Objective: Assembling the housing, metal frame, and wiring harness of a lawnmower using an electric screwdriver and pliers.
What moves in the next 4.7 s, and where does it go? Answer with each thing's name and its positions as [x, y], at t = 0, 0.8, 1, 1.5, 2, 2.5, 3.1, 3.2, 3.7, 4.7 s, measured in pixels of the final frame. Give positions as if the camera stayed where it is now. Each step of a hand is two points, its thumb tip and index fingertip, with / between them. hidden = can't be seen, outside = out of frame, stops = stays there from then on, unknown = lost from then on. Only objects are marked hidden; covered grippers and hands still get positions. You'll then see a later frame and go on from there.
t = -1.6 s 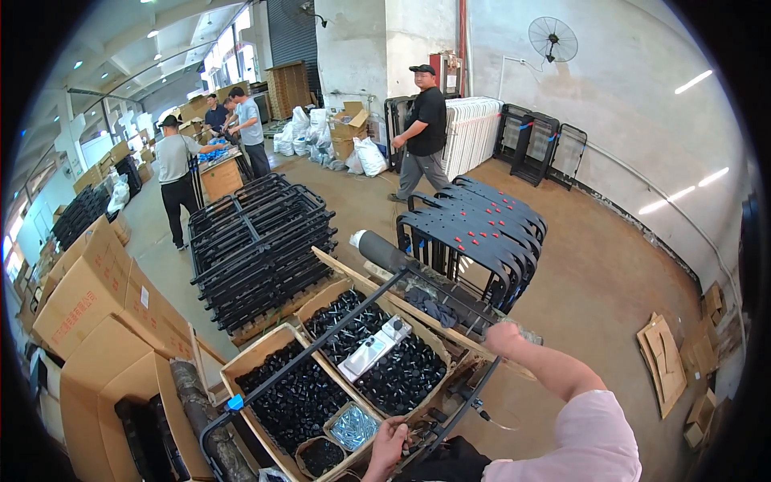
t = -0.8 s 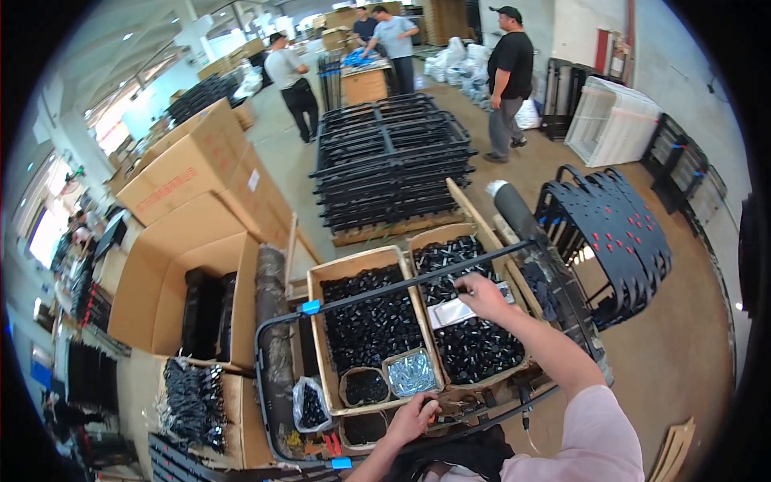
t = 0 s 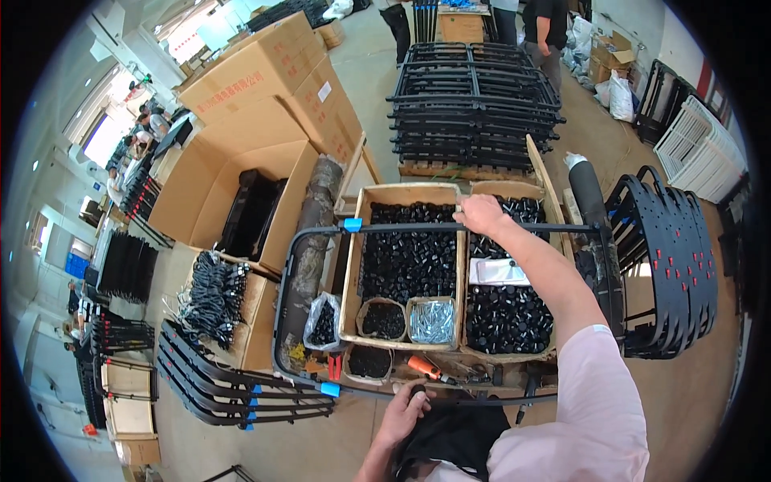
left hand: [422, 396]/[424, 384] [457, 416]/[461, 400] [460, 416]/[467, 399] [460, 410]/[469, 396] [459, 411]/[468, 400] [470, 407]/[472, 391] [474, 408]/[481, 400] [476, 408]/[482, 400] [471, 407]/[478, 396] [471, 405]/[480, 396]
right hand: [457, 218]/[465, 210] [457, 215]/[458, 209] [468, 216]/[462, 210] [460, 206]/[469, 199] [460, 209]/[480, 205] [462, 206]/[479, 201] [462, 217]/[477, 201] [465, 214]/[480, 200] [493, 223]/[496, 208] [484, 203]/[489, 201]

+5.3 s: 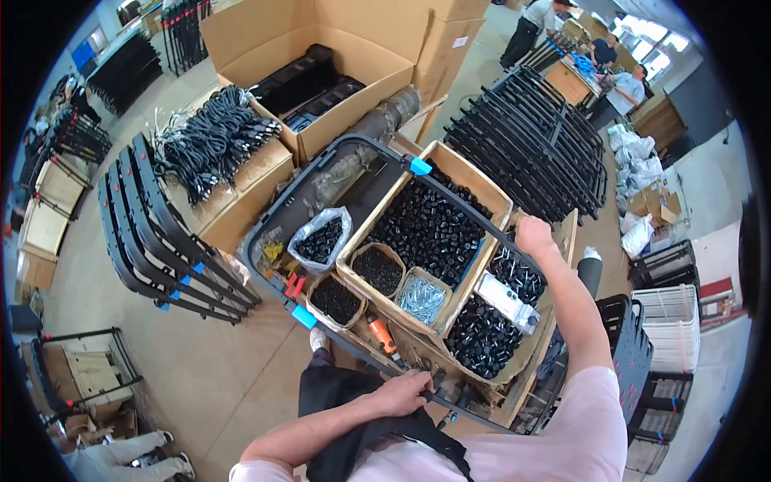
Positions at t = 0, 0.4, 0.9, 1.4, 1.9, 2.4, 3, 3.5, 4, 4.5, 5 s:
black tubular metal frame with blue clips: [490, 228] [490, 228] [490, 228] [490, 228] [499, 235] [496, 230] [501, 242] [500, 233] stops
black power cord: hidden hidden hidden hidden hidden [187, 142] [235, 136] [354, 248] [358, 309] [354, 316] [346, 312]
left hand: [425, 402]/[431, 388] [429, 397]/[435, 395] [432, 400]/[442, 382] [414, 386]/[435, 353] [203, 158]/[187, 169] [209, 134]/[214, 136] [231, 148]/[242, 131] [328, 283]/[350, 263] [338, 324]/[340, 323] [337, 327]/[341, 330] [327, 315]/[328, 334]
right hand: [527, 236]/[526, 236] [524, 240]/[526, 240] [504, 236]/[514, 228] [455, 320]/[462, 311] [437, 386]/[454, 395] [446, 410]/[463, 398] [447, 407]/[453, 399] [443, 402]/[448, 391] [444, 410]/[448, 402] [433, 404]/[443, 393] [417, 352]/[410, 360]

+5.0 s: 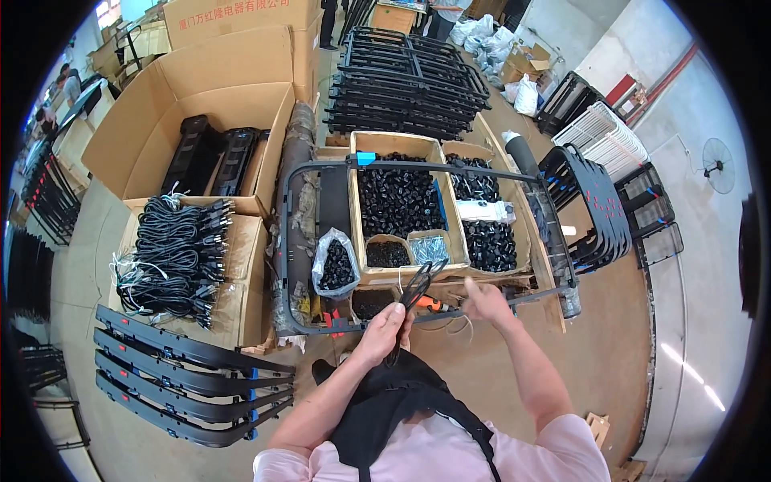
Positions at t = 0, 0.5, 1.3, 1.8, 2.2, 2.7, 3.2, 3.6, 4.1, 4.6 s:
black power cord: [413, 293] [434, 316] [498, 359] [464, 369] [417, 377] [355, 359] [350, 359] [346, 358] [344, 357] [336, 348]
left hand: [404, 306]/[412, 320] [425, 323]/[433, 340] [415, 345]/[414, 332] [437, 339]/[438, 332] [406, 361]/[403, 355] [326, 342]/[336, 336] [333, 335]/[341, 336] [330, 333]/[338, 335] [329, 337]/[333, 340] [343, 378]/[340, 369]
right hand: [470, 284]/[467, 295] [495, 222]/[489, 222] [518, 303]/[506, 310] [470, 369]/[458, 375] [417, 371]/[413, 382] [357, 356]/[355, 367] [355, 358]/[353, 369] [352, 357]/[348, 369] [348, 355]/[344, 365] [338, 337]/[331, 344]

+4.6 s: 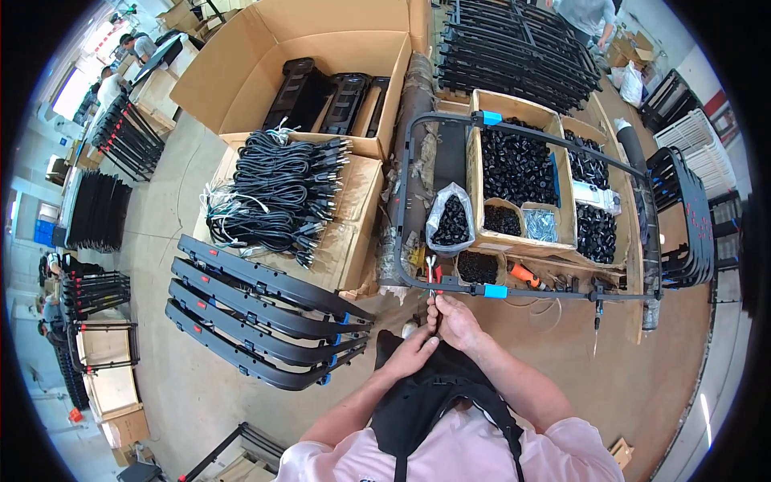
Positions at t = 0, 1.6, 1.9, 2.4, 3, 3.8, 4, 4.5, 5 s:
black power cord: [434, 307] [433, 276] [426, 260] [424, 258] [434, 271] [433, 276] [434, 274] [428, 299] [428, 305]
small black cord strain-relief clip: hidden hidden hidden hidden hidden [459, 250] [463, 317] [431, 303] [430, 306]
left hand: [434, 338]/[432, 329] [427, 306]/[430, 310] [427, 300]/[433, 304] [432, 296]/[438, 299] [434, 294]/[440, 298] [434, 291]/[441, 294] [433, 291]/[438, 296] [431, 291]/[431, 296] [429, 302]/[433, 310]
right hand: [440, 296]/[431, 302] [439, 211]/[437, 219] [419, 229]/[426, 237] [413, 229]/[420, 235] [453, 239]/[452, 231] [464, 257]/[461, 255] [466, 314]/[463, 315] [436, 291]/[430, 292] [436, 307]/[433, 306]

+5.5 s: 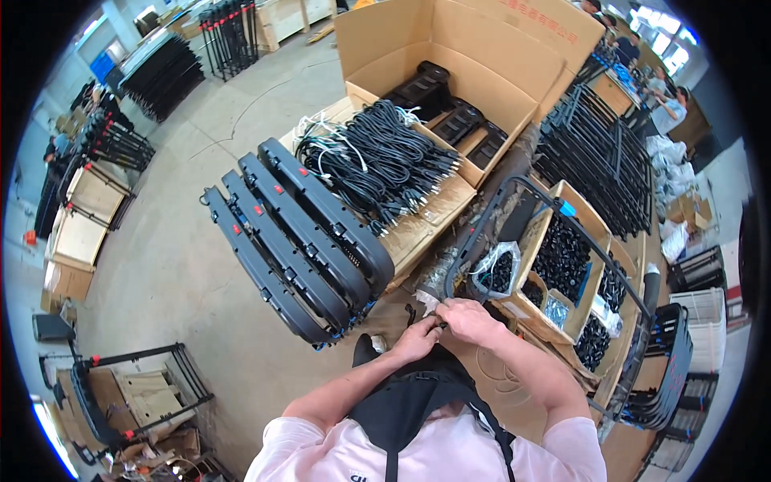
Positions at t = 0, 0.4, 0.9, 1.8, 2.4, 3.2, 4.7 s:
black power cord: [438, 319] [444, 323] [443, 321] [440, 324] [448, 325] [446, 325] [467, 295]
small black cord strain-relief clip: [438, 321] [445, 323] [442, 322] [438, 325] [437, 333] [436, 335] [458, 314]
red-handled pliers: [452, 306] [452, 306] [452, 306] [452, 306] [454, 318] [443, 357] [448, 345]
left hand: [438, 329]/[440, 325] [440, 329]/[441, 328] [439, 328]/[438, 331] [434, 327]/[433, 329] [435, 334]/[435, 338] [434, 334]/[434, 339] [472, 296]/[459, 291]
right hand: [448, 323]/[444, 313] [458, 323]/[457, 316] [450, 326]/[448, 320] [445, 341]/[450, 333] [443, 321]/[446, 321] [434, 378]/[454, 355] [431, 361]/[457, 331]

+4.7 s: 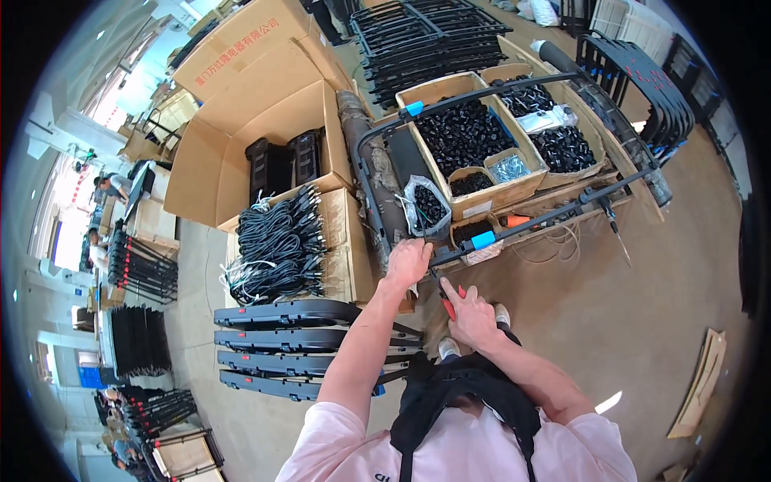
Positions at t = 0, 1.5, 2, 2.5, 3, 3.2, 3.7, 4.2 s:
black power cord: [425, 251] [437, 275] [429, 253] [425, 221] stops
red-handled pliers: [449, 298] [476, 294] [459, 279] [443, 267] stops
black vented plastic housing cover: hidden hidden hidden hidden [316, 133] [316, 133] [307, 128] [257, 80]
left hand: [432, 246]/[422, 253] [432, 237]/[426, 247] [436, 240]/[430, 243] [388, 212]/[383, 209] [327, 167]/[324, 170] [352, 179]/[351, 177] [342, 179]/[339, 180] [280, 127]/[285, 125]
right hand: [458, 319]/[448, 281] [479, 316]/[479, 300] [456, 287]/[459, 286] [464, 298]/[463, 298] [542, 296]/[541, 298] [557, 314]/[559, 315] [557, 289]/[556, 281] [473, 149]/[469, 146]

